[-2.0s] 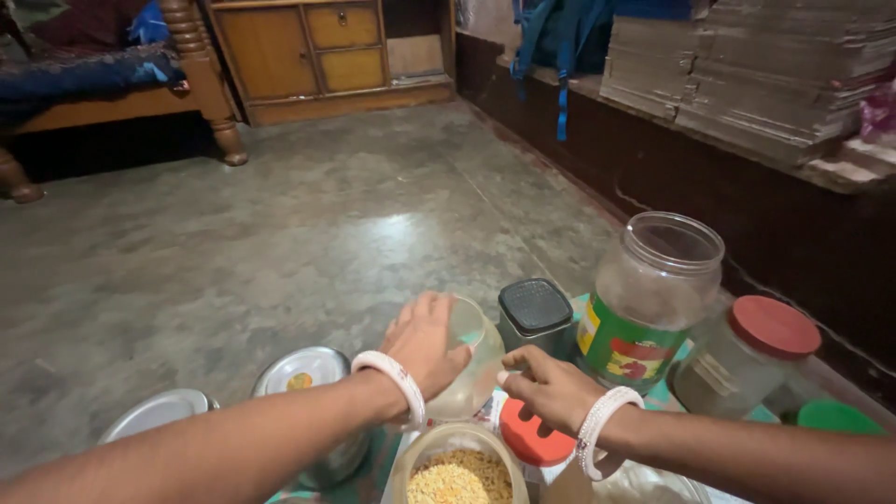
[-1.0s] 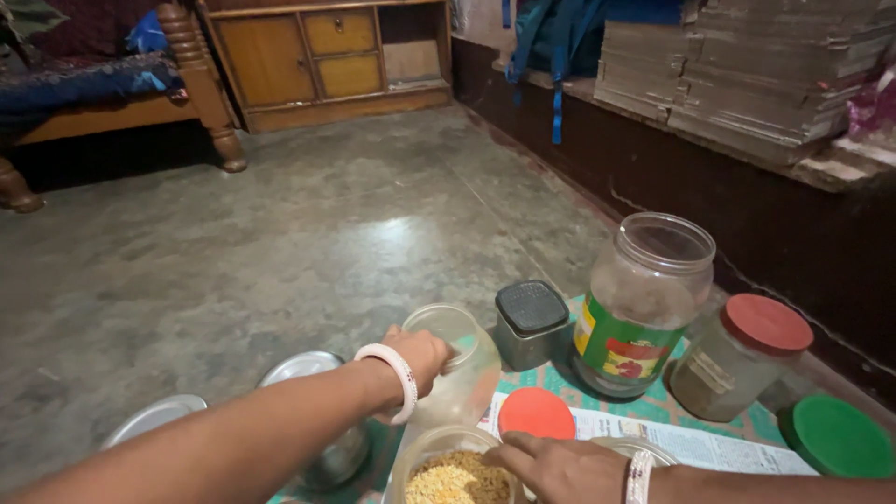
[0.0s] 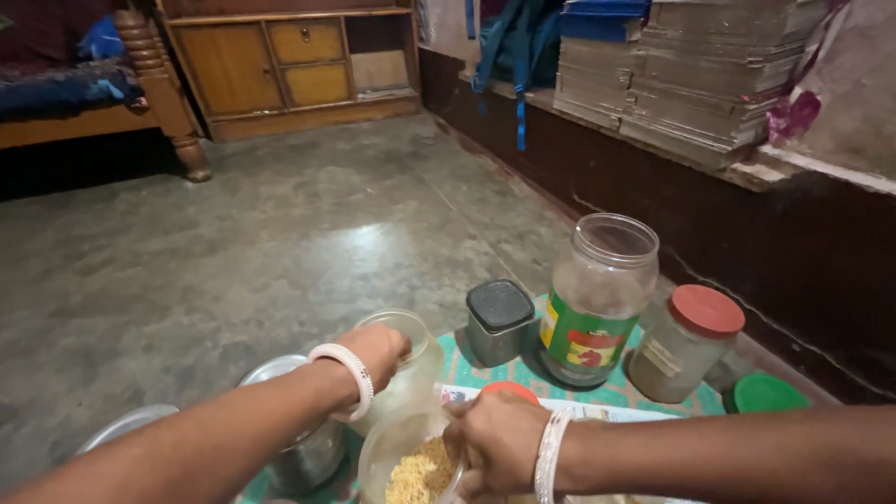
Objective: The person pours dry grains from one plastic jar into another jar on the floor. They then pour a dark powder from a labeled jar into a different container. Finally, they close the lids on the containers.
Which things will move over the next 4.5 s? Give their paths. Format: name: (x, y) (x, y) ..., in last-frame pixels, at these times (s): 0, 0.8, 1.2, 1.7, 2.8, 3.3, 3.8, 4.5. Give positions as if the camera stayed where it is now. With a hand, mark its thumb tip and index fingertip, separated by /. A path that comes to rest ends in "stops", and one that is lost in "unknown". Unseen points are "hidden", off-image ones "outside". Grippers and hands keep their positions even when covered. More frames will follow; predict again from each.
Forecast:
translucent plastic jar (initially full of yellow lentils): (414, 462) (470, 371) (420, 278) (392, 256) (388, 294) stops
translucent plastic jar (initially empty): (396, 367) (391, 428) (405, 419) stops
left hand: (384, 362)/(405, 357) (389, 346)/(403, 339) (346, 238)/(422, 250) (301, 230)/(345, 222) (343, 230)/(371, 245) (349, 252)/(346, 236) (355, 270)/(346, 237) (356, 288)/(344, 233)
right hand: (471, 497)/(466, 461) (497, 372)/(523, 323) (467, 303)/(466, 212) (478, 173)/(450, 200) (408, 257)/(397, 253) (403, 281)/(406, 245) (409, 301)/(419, 244) (411, 316)/(434, 238)

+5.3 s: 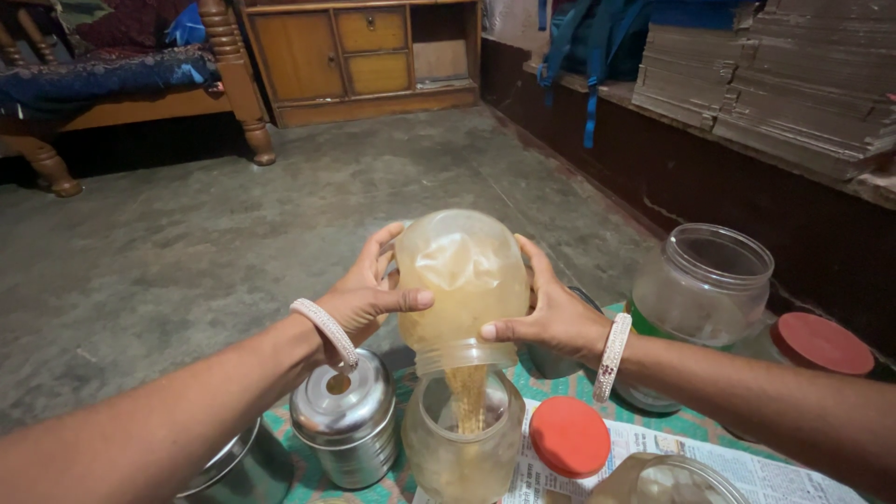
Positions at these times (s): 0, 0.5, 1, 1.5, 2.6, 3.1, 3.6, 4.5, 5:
translucent plastic jar (initially full of yellow lentils): (462, 290) (462, 290) (460, 289) (459, 290) (460, 298) (464, 308) (465, 336) (471, 344) (468, 346)
left hand: (428, 301)/(405, 225) (428, 309)/(404, 223) (426, 311)/(400, 220) (424, 315)/(397, 219) (425, 329)/(404, 218) (431, 349)/(404, 228) (440, 381)/(414, 247) (436, 420)/(416, 273) (438, 434)/(411, 286)
right hand: (486, 334)/(517, 236) (487, 339)/(520, 232) (485, 339)/(521, 228) (485, 343)/(519, 227) (486, 362)/(524, 225) (490, 376)/(525, 230) (495, 401)/(522, 255) (527, 380)/(531, 278) (537, 401)/(530, 297)

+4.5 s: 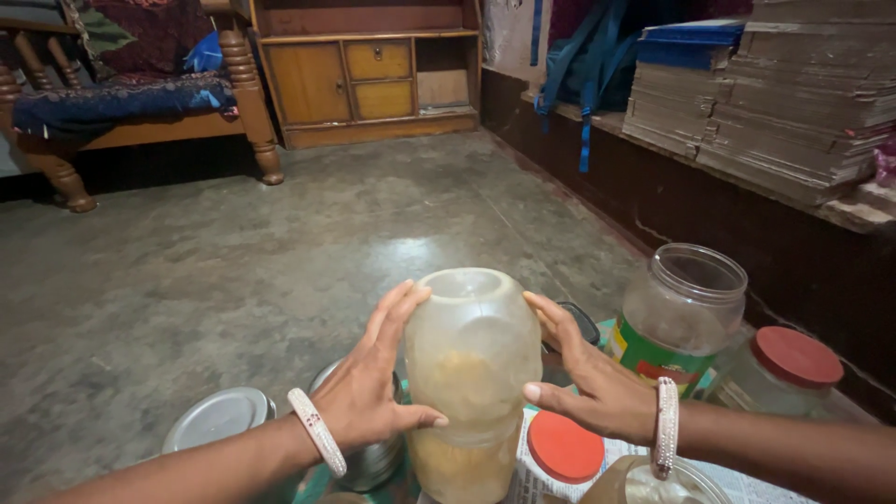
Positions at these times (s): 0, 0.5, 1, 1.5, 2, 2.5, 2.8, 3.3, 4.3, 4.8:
translucent plastic jar (initially full of yellow lentils): (472, 354) (469, 355) (482, 358) (467, 357) (506, 433) outside outside outside stops
translucent plastic jar (initially empty): (463, 468) (463, 468) (463, 468) (463, 468) (463, 468) (463, 468) (463, 468) (482, 418) (475, 433) (470, 449)
bright red jar lid: (566, 445) (566, 445) (566, 445) (566, 445) (566, 445) (566, 445) (566, 445) (573, 447) (506, 372) (452, 407)
left hand: (438, 426)/(422, 286) (441, 439)/(417, 299) (451, 434)/(439, 314) (461, 393)/(406, 283) (444, 331)/(483, 379) (489, 452)/outside (465, 478)/outside (538, 443)/(507, 446) (487, 464)/(417, 382) (497, 457)/(405, 391)
right hand: (524, 389)/(528, 293) (534, 407)/(528, 310) (525, 349)/(513, 285) (489, 403)/(495, 275) (552, 446)/(540, 330) (561, 488)/(571, 448) outside/(547, 491) (559, 431)/(550, 406) (534, 421)/(488, 329) (494, 451)/(419, 384)

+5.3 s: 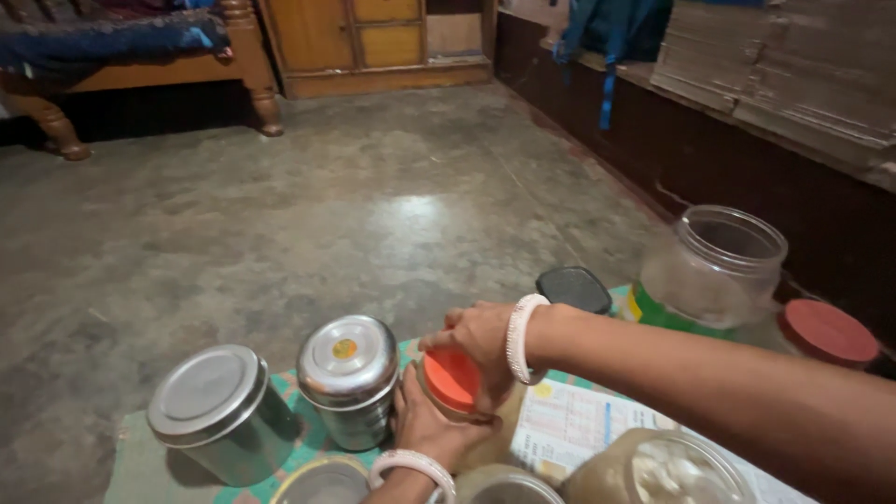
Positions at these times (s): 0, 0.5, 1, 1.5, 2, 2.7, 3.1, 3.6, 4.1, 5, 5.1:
translucent plastic jar (initially empty): (473, 420) (477, 418) (482, 417) (483, 416) (479, 415) (484, 415) (483, 415) (478, 413) (486, 410) (494, 413) (492, 416)
bright red jar lid: (455, 377) (460, 371) (467, 374) (469, 369) (469, 368) (472, 371) (473, 364) (475, 362) (478, 355) (488, 354) (488, 353)
left hand: (499, 431)/(408, 361) (501, 433)/(423, 345) (499, 433)/(424, 347) (501, 432)/(423, 347) (503, 427)/(420, 348) (507, 430)/(418, 348) (507, 429)/(417, 351) (511, 424)/(422, 348) (510, 423)/(423, 343) (514, 422)/(439, 342) (514, 422)/(437, 340)
right hand: (492, 419)/(423, 343) (457, 408)/(435, 329) (500, 421)/(420, 370) (478, 416)/(434, 346) (490, 425)/(420, 354) (500, 415)/(443, 334) (472, 409)/(440, 341) (478, 410)/(440, 338) (464, 405)/(438, 328) (474, 400)/(457, 332) (463, 390)/(466, 319)

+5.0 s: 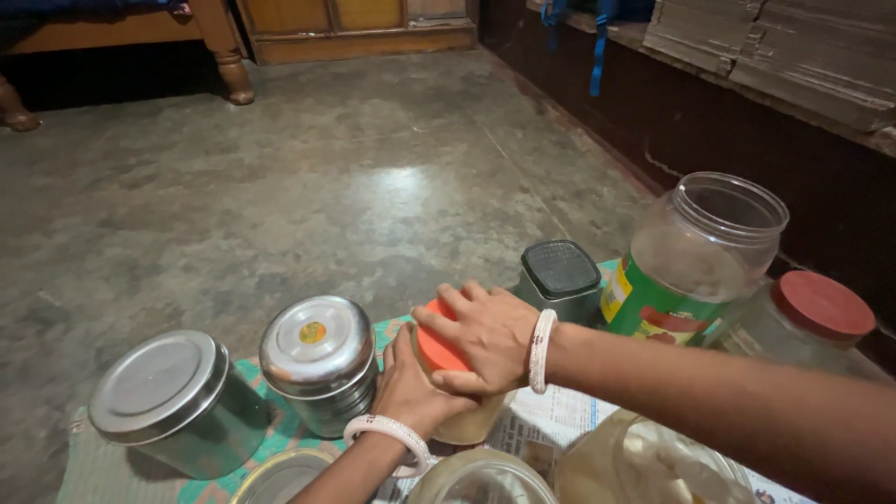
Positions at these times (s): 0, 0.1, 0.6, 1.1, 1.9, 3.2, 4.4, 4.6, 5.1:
translucent plastic jar (initially empty): (462, 395) (460, 398) (461, 388) (455, 382) (482, 385) stops
bright red jar lid: (452, 335) (453, 333) (456, 327) (454, 327) (482, 340) stops
orange jar lid: hidden hidden hidden hidden outside outside (679, 472) (687, 489) (653, 448)
left hand: (484, 402)/(407, 320) (485, 403)/(405, 318) (487, 396)/(407, 311) (491, 395)/(407, 312) outside/(788, 479) (725, 486)/(790, 501) outside/(570, 445) (642, 481)/(567, 447) outside/(587, 432)
right hand: (441, 382)/(423, 310) (430, 372)/(433, 295) (441, 376)/(429, 303) (437, 359)/(440, 293) outside outside outside/(615, 424) outside/(613, 452) outside/(602, 389)

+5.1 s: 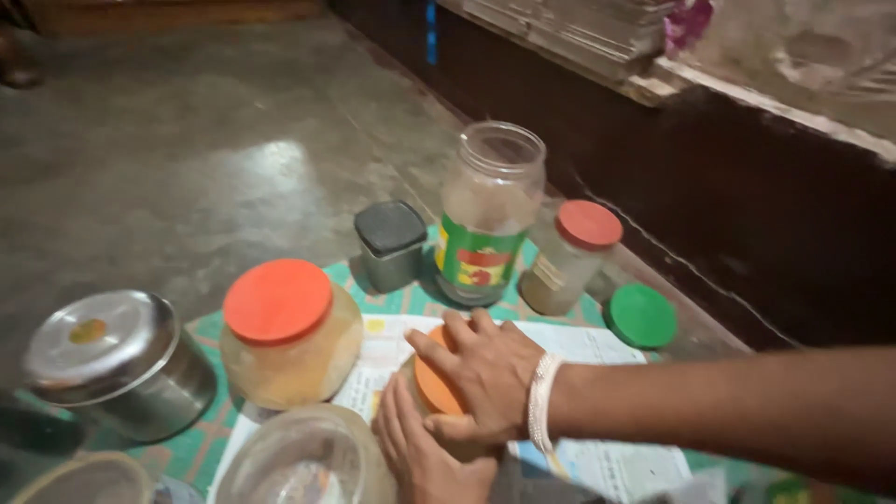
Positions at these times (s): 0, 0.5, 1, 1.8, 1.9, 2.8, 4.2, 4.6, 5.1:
orange jar lid: (451, 372) (462, 383) (459, 379) (449, 376) (445, 373) (472, 381) (463, 376) (460, 379) (455, 377)
left hand: (487, 416)/(401, 373) (508, 433)/(412, 370) (501, 432)/(413, 369) (441, 387)/(408, 363) (470, 395)/(409, 363) (505, 415)/(417, 370) (511, 422)/(418, 367) (517, 419)/(416, 361) (454, 391)/(407, 366)
right hand: (437, 428)/(416, 330) (478, 450)/(413, 399) (463, 447)/(408, 373) (428, 427)/(409, 343) (433, 429)/(407, 340) (494, 436)/(430, 334) (456, 432)/(440, 328) (451, 437)/(420, 345) (450, 435)/(429, 327)

